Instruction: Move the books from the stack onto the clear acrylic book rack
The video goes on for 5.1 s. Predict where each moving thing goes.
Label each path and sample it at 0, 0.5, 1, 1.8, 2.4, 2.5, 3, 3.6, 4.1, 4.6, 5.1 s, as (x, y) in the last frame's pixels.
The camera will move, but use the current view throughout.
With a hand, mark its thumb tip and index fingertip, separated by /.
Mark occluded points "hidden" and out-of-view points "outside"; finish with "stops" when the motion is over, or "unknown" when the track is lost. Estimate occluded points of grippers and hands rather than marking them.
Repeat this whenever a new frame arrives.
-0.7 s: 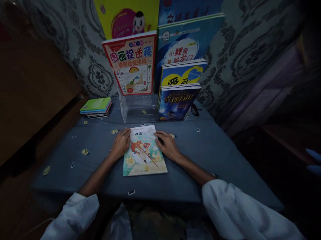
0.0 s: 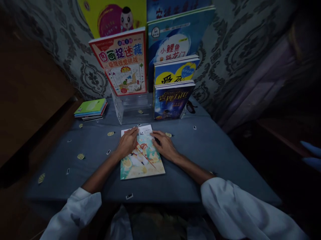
left hand: (136, 136)/(141, 131) (144, 134)/(150, 129) (146, 133)/(152, 127) (146, 138)/(155, 132) (146, 143)/(155, 138) (146, 144)/(155, 139) (148, 154)/(159, 148) (153, 180)/(167, 174) (145, 163)/(157, 159) (126, 138)/(133, 132) (121, 141)/(127, 135)
right hand: (152, 140)/(147, 134) (153, 140)/(147, 134) (153, 139)/(147, 135) (158, 134)/(153, 126) (158, 134)/(153, 128) (158, 135)/(153, 129) (158, 136)/(152, 133) (157, 137)/(151, 135) stops

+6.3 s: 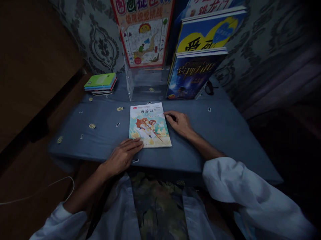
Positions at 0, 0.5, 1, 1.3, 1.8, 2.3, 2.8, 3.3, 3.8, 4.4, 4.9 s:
left hand: (133, 152)/(146, 146) (159, 151)/(171, 147) (137, 122)/(138, 112) (132, 120)/(134, 108) (132, 120)/(134, 109) (133, 119)/(134, 109) (138, 119)/(136, 110) (146, 119)/(144, 107) (156, 121)/(161, 107) (161, 129)/(168, 114) (164, 149)/(175, 131)
right hand: (167, 116)/(162, 115) (166, 116)/(161, 115) (144, 127)/(137, 122) (136, 123)/(129, 116) (136, 120)/(137, 109) (142, 116)/(150, 105) (157, 109)/(154, 104) (163, 102)/(159, 98) (164, 99)/(160, 96) (161, 101)/(157, 100) (160, 103)/(156, 103)

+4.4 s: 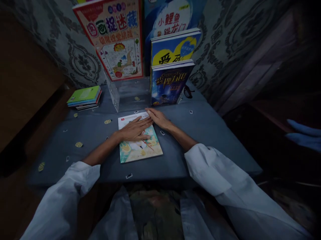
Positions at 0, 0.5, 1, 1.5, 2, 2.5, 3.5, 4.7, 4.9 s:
left hand: (150, 138)/(154, 122) (155, 159)/(163, 139) (158, 178)/(169, 154) (152, 143)/(154, 126) (130, 127)/(125, 118) (128, 127)/(125, 118) (128, 169)/(129, 145) (146, 154)/(151, 145) (122, 135)/(124, 125)
right hand: (146, 110)/(143, 109) (145, 113)/(142, 112) (145, 113)/(141, 113) (146, 113)/(142, 113) (145, 116)/(142, 114) (133, 126)/(130, 119) (139, 122)/(139, 115) (141, 122)/(137, 117) (130, 134)/(126, 127)

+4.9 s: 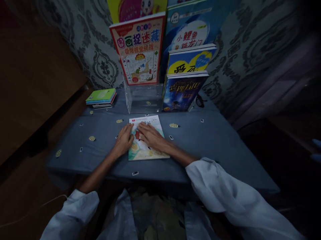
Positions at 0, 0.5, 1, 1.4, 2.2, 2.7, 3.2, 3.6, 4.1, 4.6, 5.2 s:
left hand: (132, 135)/(135, 125) (133, 134)/(132, 125) (136, 131)/(136, 126) (136, 123)/(137, 119) (134, 149)/(148, 140) (132, 150)/(147, 141) (130, 150)/(148, 139) (130, 137)/(142, 130) (139, 125)/(142, 120) (132, 144)/(139, 137) (133, 161)/(143, 155)
right hand: (140, 135)/(136, 128) (155, 134)/(155, 125) (157, 137)/(156, 130) (160, 128)/(158, 127) (168, 138)/(157, 139) (133, 128)/(133, 120) (156, 126)/(159, 117) (157, 128)/(159, 118) stops

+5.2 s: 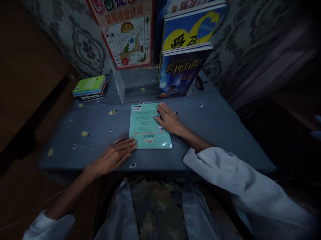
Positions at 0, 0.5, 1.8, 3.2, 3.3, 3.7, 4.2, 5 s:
left hand: (129, 155)/(139, 147) (156, 156)/(166, 149) (132, 112)/(136, 105) (148, 116)/(145, 105) (150, 116)/(148, 104) (158, 115)/(159, 102) (162, 113)/(165, 103) (165, 129)/(172, 119)
right hand: (154, 117)/(156, 106) (154, 117)/(155, 105) (133, 123)/(131, 114) (155, 116)/(155, 106) (156, 114)/(155, 106) (161, 106)/(160, 99) (165, 100)/(163, 98) (165, 101)/(160, 98)

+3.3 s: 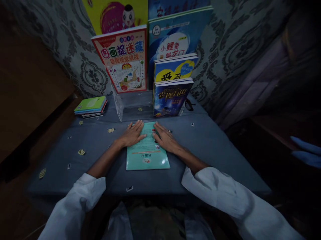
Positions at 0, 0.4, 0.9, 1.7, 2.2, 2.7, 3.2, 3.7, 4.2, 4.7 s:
left hand: (146, 134)/(145, 123) (154, 134)/(154, 122) (157, 133)/(160, 123) (161, 149)/(167, 139) unknown
right hand: (152, 133)/(151, 125) (156, 126)/(155, 119) (160, 121)/(158, 118) (159, 122)/(155, 118) (156, 124)/(153, 120) (156, 128)/(151, 128) (155, 128)/(151, 128) (154, 129)/(151, 131) (149, 137)/(145, 135) (147, 141)/(144, 132)

